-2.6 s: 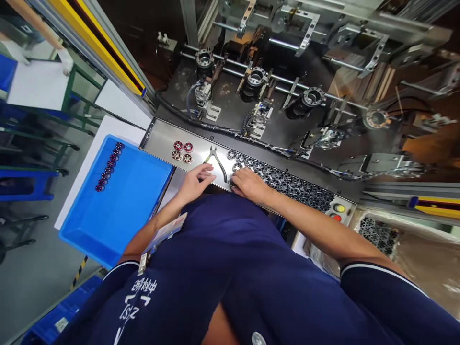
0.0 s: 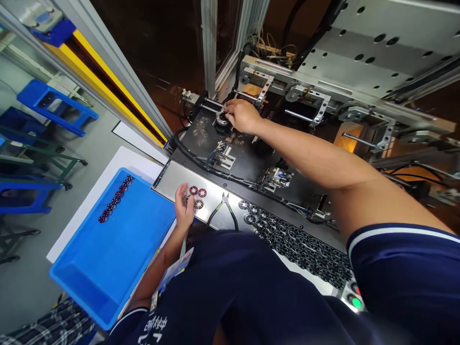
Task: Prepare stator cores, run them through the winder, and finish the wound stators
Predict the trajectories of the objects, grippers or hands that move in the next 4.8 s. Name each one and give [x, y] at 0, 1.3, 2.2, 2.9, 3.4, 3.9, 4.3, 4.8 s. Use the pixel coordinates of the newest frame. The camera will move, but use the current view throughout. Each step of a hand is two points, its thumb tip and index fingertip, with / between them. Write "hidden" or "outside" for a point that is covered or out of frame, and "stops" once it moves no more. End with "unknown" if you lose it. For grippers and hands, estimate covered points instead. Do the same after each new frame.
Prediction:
black stator core: hidden [246, 225] [271, 260] [268, 137] [264, 136] [268, 136] stops
black stator core: hidden hidden hidden hidden hidden hidden [256, 234] [271, 244]
left hand: [190, 195]/[182, 184] [247, 228]/[247, 225] [264, 262]/[278, 250] [235, 218]/[232, 209] [234, 219]/[232, 211] [256, 243]/[261, 240] [251, 245]/[255, 240] [271, 252]/[264, 238]
right hand: [220, 115]/[227, 116] [277, 252]/[272, 240] [283, 272]/[265, 270] [265, 134]/[271, 136] [258, 130]/[262, 129] [268, 133]/[271, 133] [278, 142]/[273, 140] [290, 270]/[290, 246]

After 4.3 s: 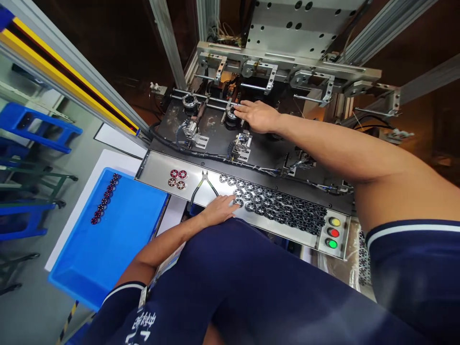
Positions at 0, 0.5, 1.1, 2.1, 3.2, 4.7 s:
black stator core: [238, 202] [240, 197] [247, 201] [283, 123] stops
black stator core: hidden hidden hidden hidden [237, 185] [360, 123]
left hand: [234, 212]/[238, 207] [239, 201]/[235, 194] [244, 208]/[249, 191] [235, 208]/[249, 209] [231, 192]/[231, 179] [223, 189]/[218, 177]
right hand: [242, 113]/[237, 112] [249, 206]/[244, 183] [257, 199]/[248, 200] [288, 121]/[285, 125] [294, 125]/[282, 117] [357, 126]/[360, 122]

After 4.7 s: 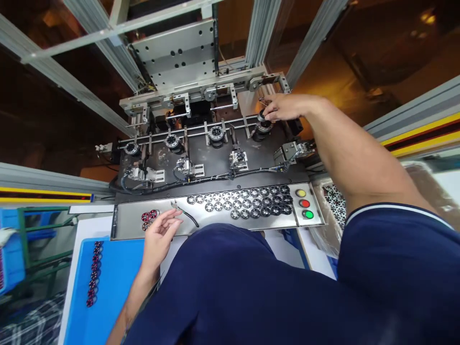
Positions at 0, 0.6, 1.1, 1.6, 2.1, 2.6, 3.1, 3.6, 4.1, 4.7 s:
black stator core: [263, 115] [264, 125] stops
left hand: [178, 219]/[175, 208] [185, 216]/[183, 207] [184, 217]/[183, 209] [182, 220]/[182, 213] [174, 224]/[174, 218] [162, 226]/[162, 220] [133, 157]/[129, 145] [131, 154]/[112, 138] unknown
right hand: [266, 115]/[267, 111] [263, 120]/[281, 120] [267, 126]/[266, 124] [264, 132]/[248, 122] [237, 136]/[217, 137] [192, 145]/[172, 142] [191, 142]/[150, 129] [298, 226]/[312, 207] [295, 223]/[306, 212] [294, 208]/[299, 199]

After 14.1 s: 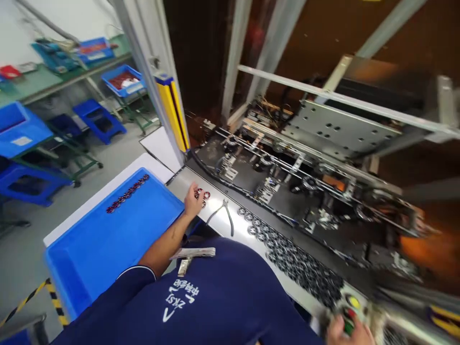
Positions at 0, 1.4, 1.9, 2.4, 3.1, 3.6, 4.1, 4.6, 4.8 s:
left hand: [203, 190]/[197, 181] [191, 176]/[187, 181] [229, 149]/[236, 140] [228, 152]/[237, 141] [238, 150]/[242, 139] [264, 170]/[273, 159] [259, 171]/[273, 160] [261, 171]/[274, 156] [272, 169]/[280, 153]
right hand: [336, 309]/[343, 295] [233, 144]/[233, 148] [237, 134]/[240, 135] unknown

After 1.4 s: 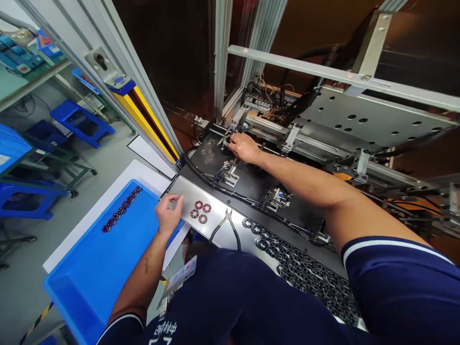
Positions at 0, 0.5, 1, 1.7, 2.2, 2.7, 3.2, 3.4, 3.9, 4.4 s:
left hand: [182, 194]/[180, 199] [225, 152]/[232, 140] [224, 155]/[234, 140] [236, 158]/[239, 142] [267, 174]/[278, 159] [262, 175]/[277, 161] [264, 176]/[278, 157] [278, 176]/[287, 156] [323, 204]/[333, 188] [313, 204]/[334, 186]
right hand: [229, 146]/[230, 148] [233, 131]/[236, 132] unknown

